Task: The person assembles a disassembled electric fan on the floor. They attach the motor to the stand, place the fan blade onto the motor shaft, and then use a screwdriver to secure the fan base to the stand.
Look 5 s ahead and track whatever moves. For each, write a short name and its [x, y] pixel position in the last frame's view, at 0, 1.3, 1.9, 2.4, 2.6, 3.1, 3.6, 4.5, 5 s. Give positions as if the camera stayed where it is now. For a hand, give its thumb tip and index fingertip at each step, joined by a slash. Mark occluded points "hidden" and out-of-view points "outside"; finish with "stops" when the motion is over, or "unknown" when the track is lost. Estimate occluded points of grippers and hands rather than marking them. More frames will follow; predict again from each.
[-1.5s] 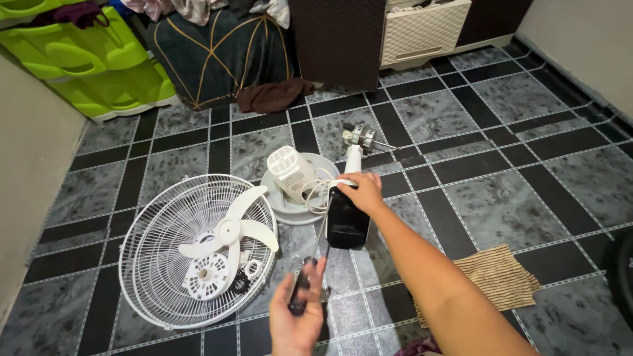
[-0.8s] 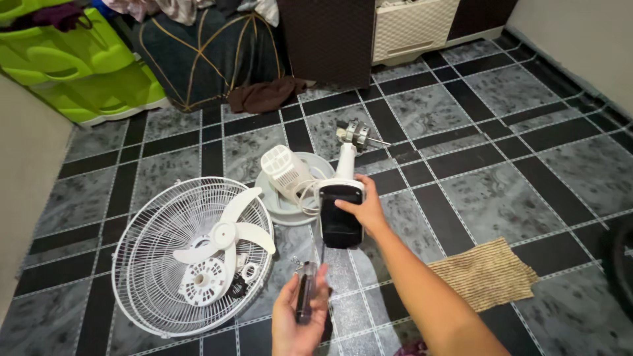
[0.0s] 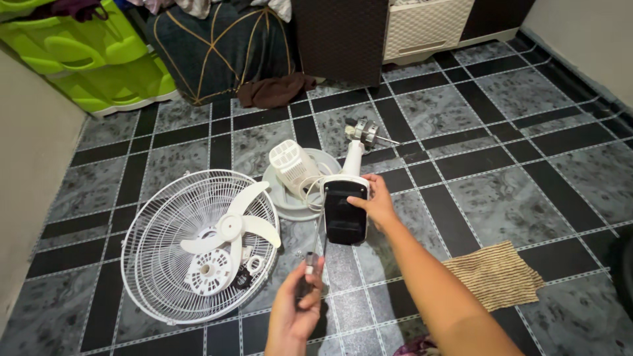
black-handled screwdriver: [312, 257] [310, 250] [315, 250] [320, 256] [308, 253] [304, 252] [316, 245] [315, 245] [321, 249]
left hand: [304, 267]/[309, 257] [306, 261]/[302, 243] [323, 268]/[305, 240] [315, 259]/[324, 259] [312, 264]/[299, 252] [302, 256]/[304, 244] [318, 259]/[299, 239] [321, 267]/[307, 241] [314, 249]/[326, 254]
right hand: [349, 201]/[361, 178] [351, 199]/[358, 177] [347, 198]/[357, 168] [343, 183]/[349, 174] [343, 187]/[349, 177] [345, 184]/[352, 176] stops

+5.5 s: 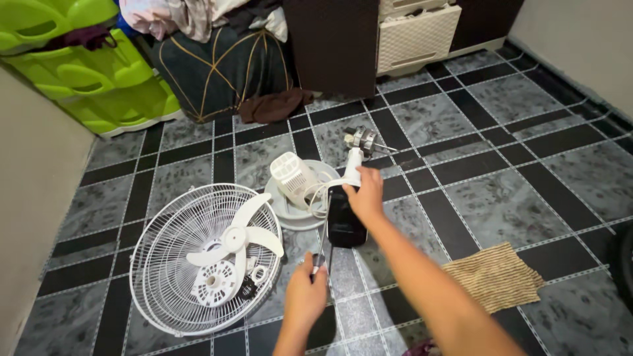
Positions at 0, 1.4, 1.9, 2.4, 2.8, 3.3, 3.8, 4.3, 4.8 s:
black-handled screwdriver: [319, 254] [298, 244] [305, 238] [313, 237] [311, 234] [320, 242] [317, 235] [323, 248] [319, 244]
left hand: [324, 264]/[308, 250] [290, 251]/[298, 253] [313, 251]/[298, 226] [315, 256]/[308, 236] [315, 238]/[297, 223] [322, 259]/[315, 249] [320, 240]/[314, 234] [328, 262]/[320, 245] [319, 264]/[308, 236]
right hand: [346, 185]/[358, 171] [328, 184]/[322, 174] [336, 191]/[337, 178] [335, 191]/[335, 176] [338, 190]/[340, 176] stops

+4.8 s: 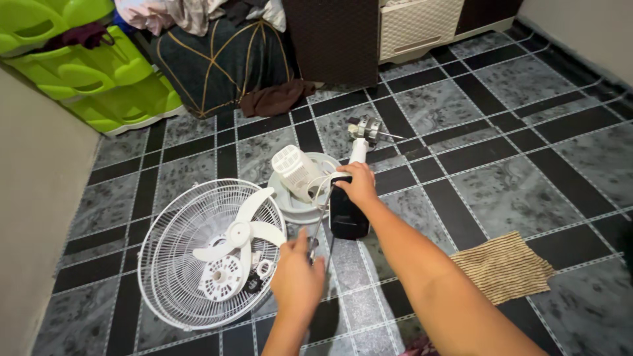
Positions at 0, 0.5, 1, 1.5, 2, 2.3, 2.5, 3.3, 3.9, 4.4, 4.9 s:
left hand: [314, 258]/[303, 230] [322, 254]/[318, 238] [316, 255]/[300, 231] [322, 252]/[314, 240] [322, 254]/[306, 231] [306, 244]/[318, 245] [315, 242]/[318, 232] [305, 253]/[307, 248] [314, 256]/[313, 228] [314, 248]/[292, 223] [321, 253]/[324, 246]

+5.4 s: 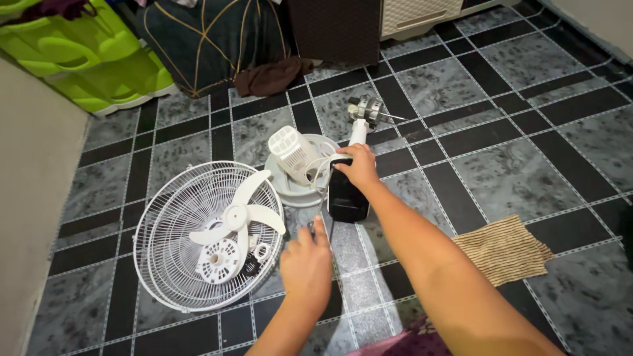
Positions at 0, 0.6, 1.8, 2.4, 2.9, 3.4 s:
black-handled screwdriver: [316, 220] [312, 226] [310, 229] [298, 218] [280, 234] [282, 235]
white fan stand with black panel and motor: [353, 161] [348, 160] [350, 161] [349, 163] [339, 162] [335, 160]
left hand: [313, 248]/[313, 217] [299, 230]/[312, 229] [302, 229]/[310, 228] [292, 241]/[301, 211] [286, 257]/[274, 232] [289, 257]/[276, 233]
right hand: [336, 167]/[338, 152] [335, 167]/[336, 150] [337, 167]/[339, 151] [335, 169]/[338, 154] [331, 177]/[337, 151] [327, 184]/[332, 153]

